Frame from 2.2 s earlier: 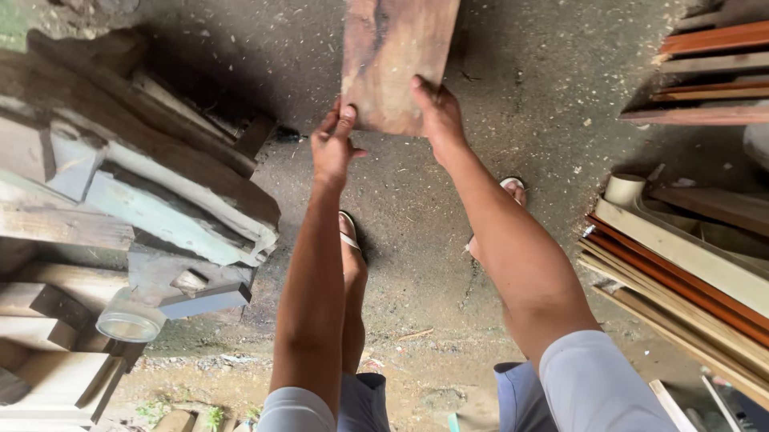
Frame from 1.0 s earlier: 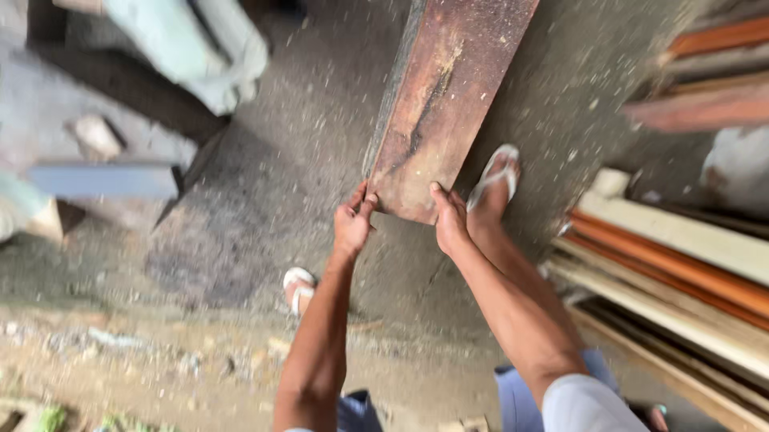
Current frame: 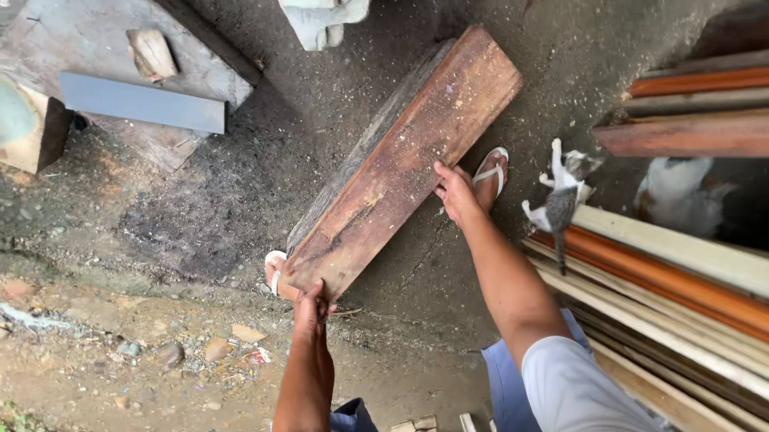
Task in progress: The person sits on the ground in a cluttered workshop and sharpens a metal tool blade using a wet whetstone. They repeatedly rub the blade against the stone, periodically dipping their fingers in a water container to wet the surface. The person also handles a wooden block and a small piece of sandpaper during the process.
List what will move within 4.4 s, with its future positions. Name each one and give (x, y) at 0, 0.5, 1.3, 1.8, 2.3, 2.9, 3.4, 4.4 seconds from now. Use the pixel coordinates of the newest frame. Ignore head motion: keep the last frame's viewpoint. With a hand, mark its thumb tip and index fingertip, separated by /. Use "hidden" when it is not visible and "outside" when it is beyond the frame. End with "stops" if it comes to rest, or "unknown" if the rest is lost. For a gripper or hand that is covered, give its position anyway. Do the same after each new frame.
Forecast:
reddish-brown thick plank: (402, 166) (469, 182) (420, 128) (428, 148) (433, 166) (407, 147) (338, 173) (349, 213)
left hand: (326, 289)/(324, 291) (346, 279)/(354, 294) (313, 249)/(320, 248) (286, 293)/(313, 303) (325, 301)/(340, 297) (325, 270)/(331, 263) (323, 305)/(300, 289) outside
right hand: (440, 176)/(440, 173) (469, 136)/(489, 134) (509, 39)/outside outside/(548, 17) (560, 36)/(560, 56) (513, 58)/(516, 61) (524, 192)/(544, 174) outside

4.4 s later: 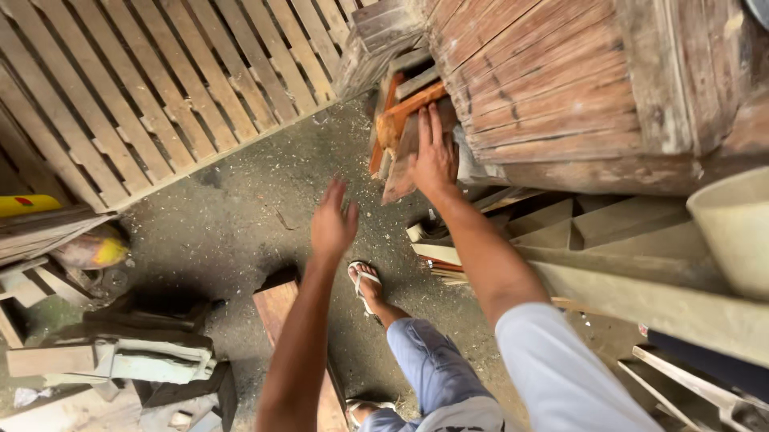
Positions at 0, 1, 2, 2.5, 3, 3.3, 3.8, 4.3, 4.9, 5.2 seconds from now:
orange rough-edged plank: (406, 110) (340, 233) outside (368, 422) (363, 394) (354, 386) stops
left hand: (352, 211)/(342, 190) (305, 274)/(297, 265) outside outside unknown
right hand: (414, 168)/(426, 124) (478, 153)/(482, 101) outside outside outside/(336, 429) outside outside outside outside outside

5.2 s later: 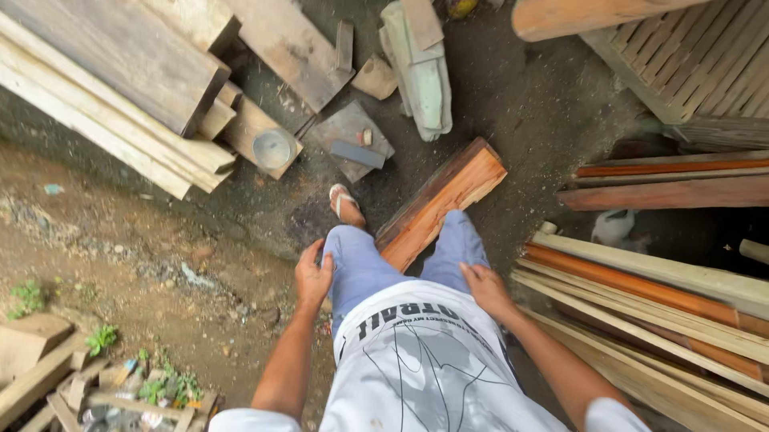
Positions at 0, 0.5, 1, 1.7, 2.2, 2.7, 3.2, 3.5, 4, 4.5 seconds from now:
left hand: (323, 267)/(316, 252) (339, 246)/(336, 231) (366, 233)/(357, 222) (389, 250)/(373, 245) (380, 245)/(369, 238) (373, 242)/(361, 239) (378, 240)/(364, 239) (374, 238)/(359, 237) (326, 159)/(319, 158) (325, 166)/(335, 163)
right hand: (456, 278)/(464, 290) (449, 250)/(454, 278) (416, 202)/(432, 209) (417, 191)/(431, 195) (425, 196)/(442, 211) (431, 195)/(445, 215) (435, 181)/(448, 203) (418, 182)/(432, 193) (377, 139)/(385, 134) (388, 118)/(379, 136)

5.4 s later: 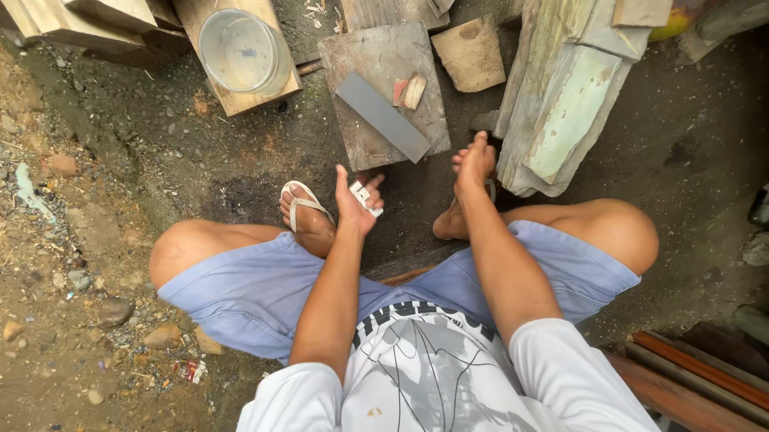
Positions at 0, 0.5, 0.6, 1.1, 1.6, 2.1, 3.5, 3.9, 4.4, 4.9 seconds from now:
gray rectangular whetstone: (382, 118) (382, 118) (382, 118) (387, 118) (456, 99) (405, 92) (369, 89) stops
slotted metal planer blade: (365, 198) hidden hidden hidden hidden hidden (234, 174) (340, 220) (431, 262) (608, 128)
slotted metal planer blade: hidden hidden hidden hidden hidden hidden hidden (335, 318) (450, 346) (391, 261)
left hand: (347, 170)/(374, 174) (236, 195)/(247, 195) (116, 201)/(126, 198) (204, 169)/(195, 159) (239, 139)/(234, 132) (243, 132)/(234, 123) (222, 136)/(237, 107) (318, 172)/(333, 136) (373, 214)/(392, 174) (346, 209)/(346, 194)
right hand: (480, 140)/(464, 151) (450, 133)/(452, 135) (426, 133)/(438, 127) (407, 148)/(424, 126) (459, 106)/(449, 113) (413, 114)/(415, 120) (363, 119)/(393, 113) (362, 202)/(371, 170) (426, 202)/(421, 191) (590, 112)/(595, 105)

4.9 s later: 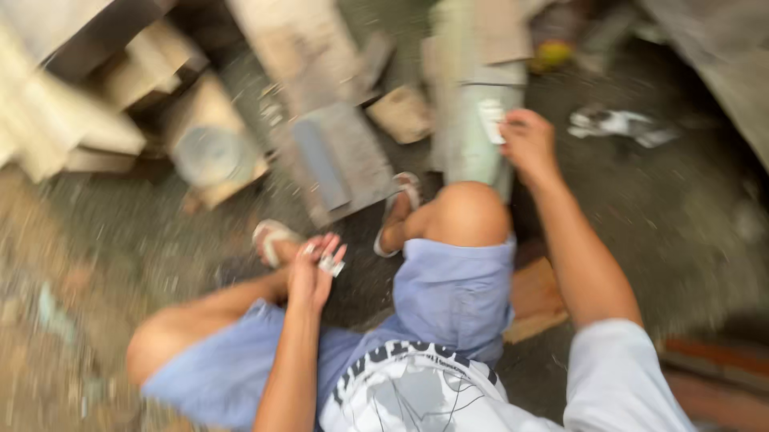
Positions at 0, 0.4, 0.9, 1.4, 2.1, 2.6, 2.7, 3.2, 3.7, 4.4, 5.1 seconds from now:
gray rectangular whetstone: (321, 164) (321, 164) (321, 164) (321, 164) (316, 116) (252, 109) (247, 117) (254, 103) (231, 104) (243, 108) (254, 97)
slotted metal planer blade: (491, 121) (522, 99) (517, 80) (503, 54) (526, 73) stops
slotted metal planer blade: (328, 262) (218, 177) (189, 87) (180, 84) (197, 135) (154, 120) (154, 120) (154, 120) hidden hidden hidden
small dark wooden block: (374, 60) (374, 60) (374, 60) (374, 60) (374, 60) (374, 60) (374, 60) (374, 60) (374, 60) (374, 60) (396, 17)
left hand: (312, 238)/(312, 225) (248, 161)/(245, 154) (232, 115)/(230, 98) (216, 119)/(218, 111) (220, 148)/(213, 141) (187, 120)/(187, 115) (199, 110)/(202, 107) (224, 89)/(237, 90) (213, 91)/(221, 100) (217, 113)/(224, 112) (216, 92)/(222, 90)
right hand: (504, 124)/(508, 118) (517, 104)/(523, 101) (513, 84)/(519, 82) (463, 64)/(479, 62) (299, 121)/(320, 114) (252, 100)/(257, 120) (244, 100)/(252, 117) (238, 81)/(241, 98) (232, 76)/(242, 91) (264, 110)/(245, 82) (358, 34)/(380, 12)

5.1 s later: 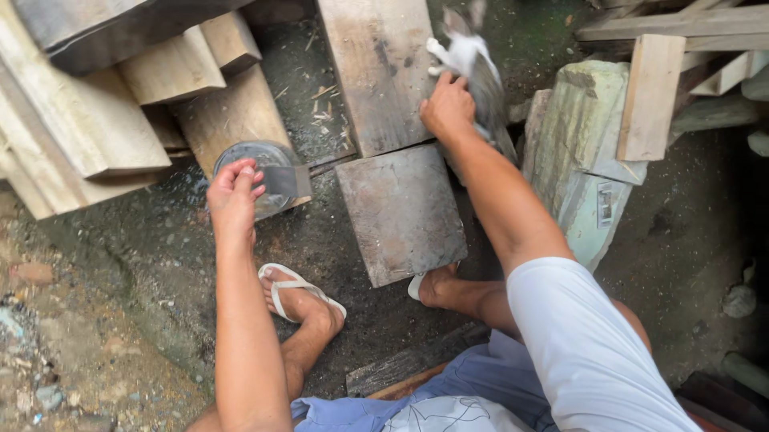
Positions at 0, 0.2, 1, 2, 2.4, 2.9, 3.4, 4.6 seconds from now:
gray rectangular whetstone: (279, 181) (279, 181) (279, 181) (279, 181) (279, 181) (279, 181) (279, 181) (318, 199)
small dark wooden block: (456, 85) (461, 80) (553, 107) (485, 85) (476, 90) (491, 116) stops
short pale wooden board: (650, 97) (650, 97) (650, 97) (650, 97) (650, 97) (647, 90) (577, 37) (423, 108)
left hand: (243, 182)/(249, 176) (244, 171)/(247, 165) (219, 185)/(221, 181) (235, 208)/(238, 203) (230, 208)/(233, 204) (253, 203)/(254, 199) (259, 212)/(263, 206) (285, 192)/(295, 187)
right hand: (409, 109)/(436, 87) (417, 107)/(453, 88) (562, 109)/(566, 111) (483, 111)/(486, 89) (474, 135)/(477, 116) (608, 105)/(654, 86) (555, 81)/(601, 39) (341, 173)/(343, 170)

